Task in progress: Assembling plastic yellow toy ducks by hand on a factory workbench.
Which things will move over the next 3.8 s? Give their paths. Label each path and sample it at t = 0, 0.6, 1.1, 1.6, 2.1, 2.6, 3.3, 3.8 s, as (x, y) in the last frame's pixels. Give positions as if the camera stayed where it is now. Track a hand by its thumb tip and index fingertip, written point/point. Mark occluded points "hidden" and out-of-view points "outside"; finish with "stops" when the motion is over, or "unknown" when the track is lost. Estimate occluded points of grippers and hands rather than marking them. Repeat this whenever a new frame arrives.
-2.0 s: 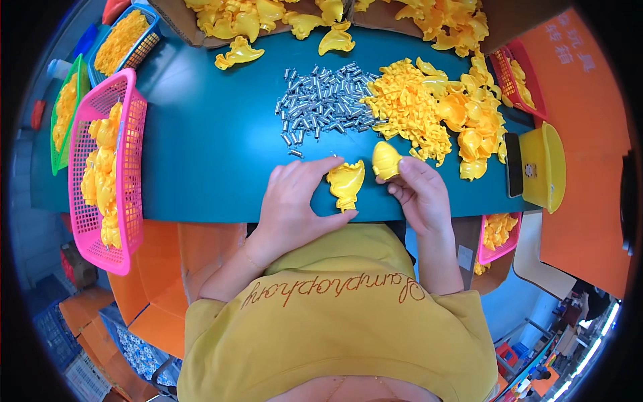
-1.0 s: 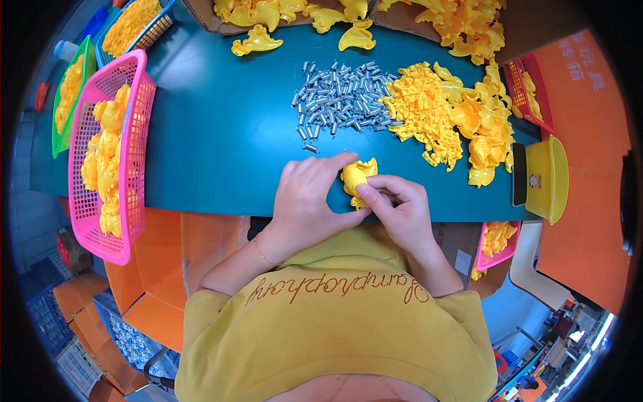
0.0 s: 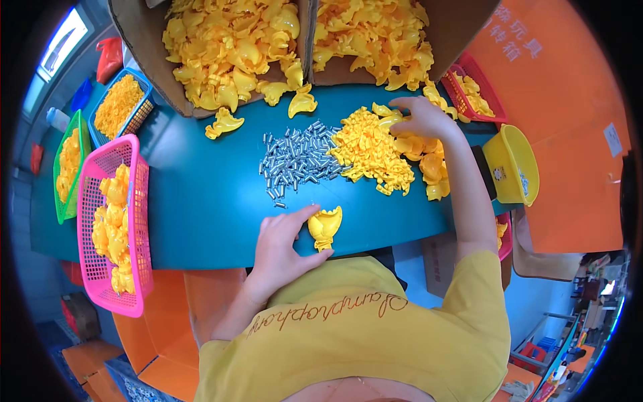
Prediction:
yellow duck matching half shell: (392, 120) (412, 128) (359, 198) (347, 224) (326, 229) (323, 228) (331, 216) (321, 221)
left hand: (327, 252)/(318, 209) (324, 251)/(316, 206) (322, 255)/(310, 210) (316, 256)/(306, 209) (317, 253)/(310, 207) (320, 253)/(311, 206) (327, 252)/(305, 209) (323, 253)/(314, 214)
right hand: (397, 128)/(397, 103) (402, 128)/(404, 113) (371, 216)/(368, 191) (360, 249)/(345, 214) (329, 258)/(321, 220) (330, 258)/(316, 216) (330, 243)/(331, 204) (331, 246)/(331, 204)

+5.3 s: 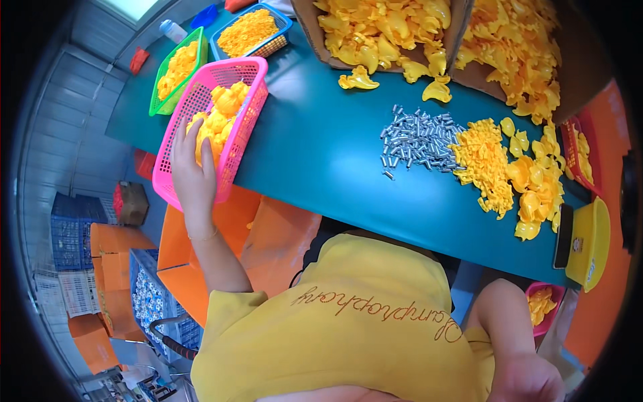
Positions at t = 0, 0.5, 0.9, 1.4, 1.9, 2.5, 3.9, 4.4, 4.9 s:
yellow duck half shell: (359, 79) (365, 80) (355, 96) (412, 222) (405, 223) (416, 226) stops
small yellow plastic clip: hidden hidden hidden (480, 205) (476, 204) (472, 208) (421, 214) stops
small metal pin: hidden hidden hidden hidden hidden hidden (448, 176) (429, 208) (431, 201)
left hand: (206, 137)/(201, 120) (349, 90)/(357, 75) (344, 115)/(344, 106) (405, 244)/(414, 224) (397, 253)/(414, 204) (409, 250)/(423, 202) (411, 258)/(426, 206) (410, 254)/(425, 206) (411, 259)/(425, 199)

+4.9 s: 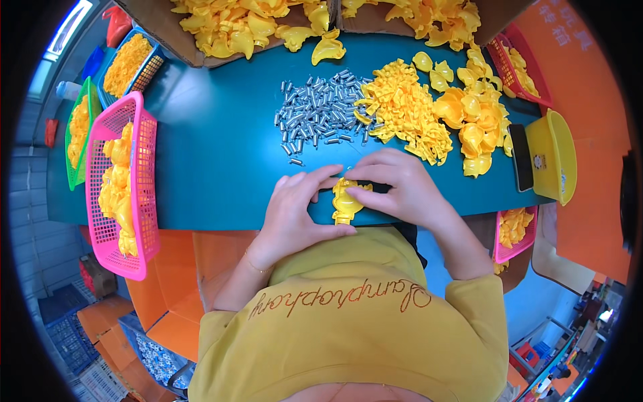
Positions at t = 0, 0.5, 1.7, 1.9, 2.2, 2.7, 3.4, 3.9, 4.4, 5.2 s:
small metal pin: (349, 170) (339, 168) (342, 176) (341, 175) (341, 176) (340, 177) (346, 178) (341, 175) stops
yellow oval duck belly piece: hidden hidden (387, 186) (381, 195) (348, 194) (346, 194) (342, 200) (337, 199) stops
left hand: (352, 236)/(341, 170) (348, 230)/(345, 175) (354, 228)/(343, 173) (354, 228)/(342, 170) (361, 222)/(340, 169) (364, 224)/(340, 171) (352, 233)/(342, 176) (348, 231)/(341, 179) (350, 230)/(343, 183) (351, 232)/(343, 187)
right hand: (356, 191)/(353, 179) (340, 192)/(342, 184) (390, 198)/(392, 175) (380, 213)/(382, 193) (351, 206)/(352, 202) (351, 207)/(354, 208) (364, 195)/(365, 171) (345, 191)/(341, 164) (474, 120)/(479, 110) (471, 55)/(480, 51)

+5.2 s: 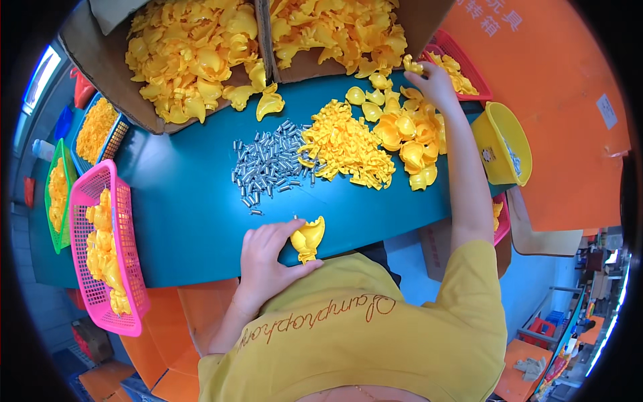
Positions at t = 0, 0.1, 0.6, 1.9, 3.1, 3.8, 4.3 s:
yellow duck half shell: (308, 237) (306, 237) (298, 227) (303, 230) (301, 227) (311, 243) (320, 228)
small metal pin: (295, 217) (293, 215) (281, 207) hidden hidden hidden (291, 211)
yellow oval duck belly piece: (299, 240) (298, 239) (290, 230) (295, 230) (295, 228) (303, 238) (314, 223)
yellow duck matching half shell: (413, 65) (405, 76) (335, 225) (307, 226) (307, 225) (309, 229) (322, 217)
left hand: (319, 264)/(302, 226) (318, 261)/(299, 223) (314, 251)/(289, 214) (312, 250)/(291, 205) (313, 255)/(290, 202) (324, 271)/(298, 217) (316, 252)/(281, 206)
right hand: (403, 75)/(412, 68) (399, 86)/(400, 77) (340, 218)/(336, 195) (325, 252)/(302, 215) (316, 244)/(305, 209) (317, 261)/(311, 215) (317, 251)/(328, 210)

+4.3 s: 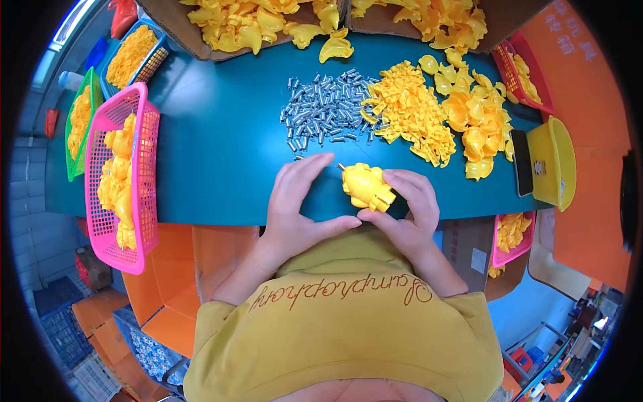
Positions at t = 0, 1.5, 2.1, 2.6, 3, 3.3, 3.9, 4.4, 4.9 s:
yellow duck half shell: (366, 192) (340, 205) (359, 200) (99, 181) (120, 202) (120, 202) (120, 202) hidden hidden
small metal pin: (341, 166) (352, 211) (377, 199) hidden hidden hidden hidden hidden hidden
yellow duck matching half shell: (373, 181) (344, 196) (363, 187) (101, 175) (123, 195) (123, 195) (123, 195) hidden hidden
yellow duck half shell: (336, 47) (336, 47) (336, 47) (336, 47) (336, 47) (336, 47) (344, 42) (330, 181) (336, 186)
small yellow plastic clip: hidden hidden hidden (412, 145) (408, 158) (370, 176) (369, 170) (357, 172) (357, 170)
left hand: (356, 217)/(332, 159) (349, 221)/(348, 181) (351, 205)/(353, 190) (98, 196)/(89, 190) (171, 126)/(160, 104) (325, 65)/(336, 53) (330, 59)/(324, 58) (342, 184)/(324, 181) (334, 215)/(325, 184)
right hand: (357, 217)/(383, 176) (348, 226)/(346, 189) (365, 203)/(365, 187) (416, 153)/(417, 145) (405, 166)/(404, 150) (372, 187)/(377, 183) (376, 176)/(376, 169) (363, 180)/(363, 174) (360, 179)/(363, 172)

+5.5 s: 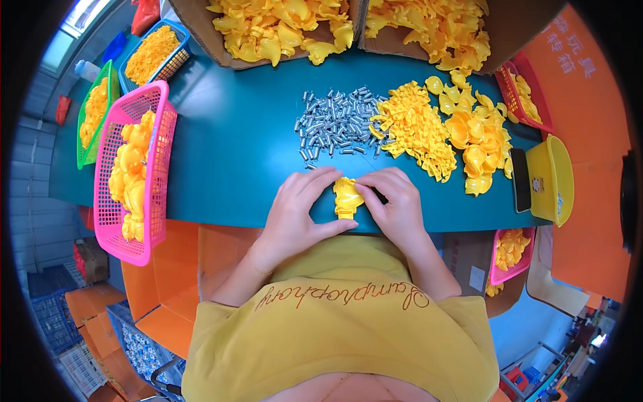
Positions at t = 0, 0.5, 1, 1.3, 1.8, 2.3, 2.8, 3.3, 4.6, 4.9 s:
small yellow plastic clip: (353, 182) (353, 183) (350, 182) (345, 188) (347, 188) (347, 191) (345, 193) hidden (348, 183) hidden
small metal pin: hidden hidden hidden (357, 152) (362, 168) (349, 181) (346, 185) hidden hidden hidden
yellow oval duck belly piece: hidden hidden hidden hidden hidden hidden hidden hidden (402, 204) (358, 191)
left hand: (353, 221)/(341, 175) (353, 225)/(341, 175) (355, 225)/(340, 178) (354, 228)/(341, 181) (355, 233)/(345, 181) (350, 233)/(350, 181) (353, 234)/(347, 173) (347, 235)/(348, 179) (359, 223)/(350, 173) (362, 219)/(353, 170)
right hand: (360, 188)/(362, 183) (362, 188)/(363, 184) (371, 193)/(361, 181) (363, 156)/(364, 149) (368, 169)/(368, 160) (362, 189)/(355, 180) (363, 195)/(353, 184) (348, 194)/(351, 180) (393, 219)/(400, 193) (360, 204)/(357, 177)

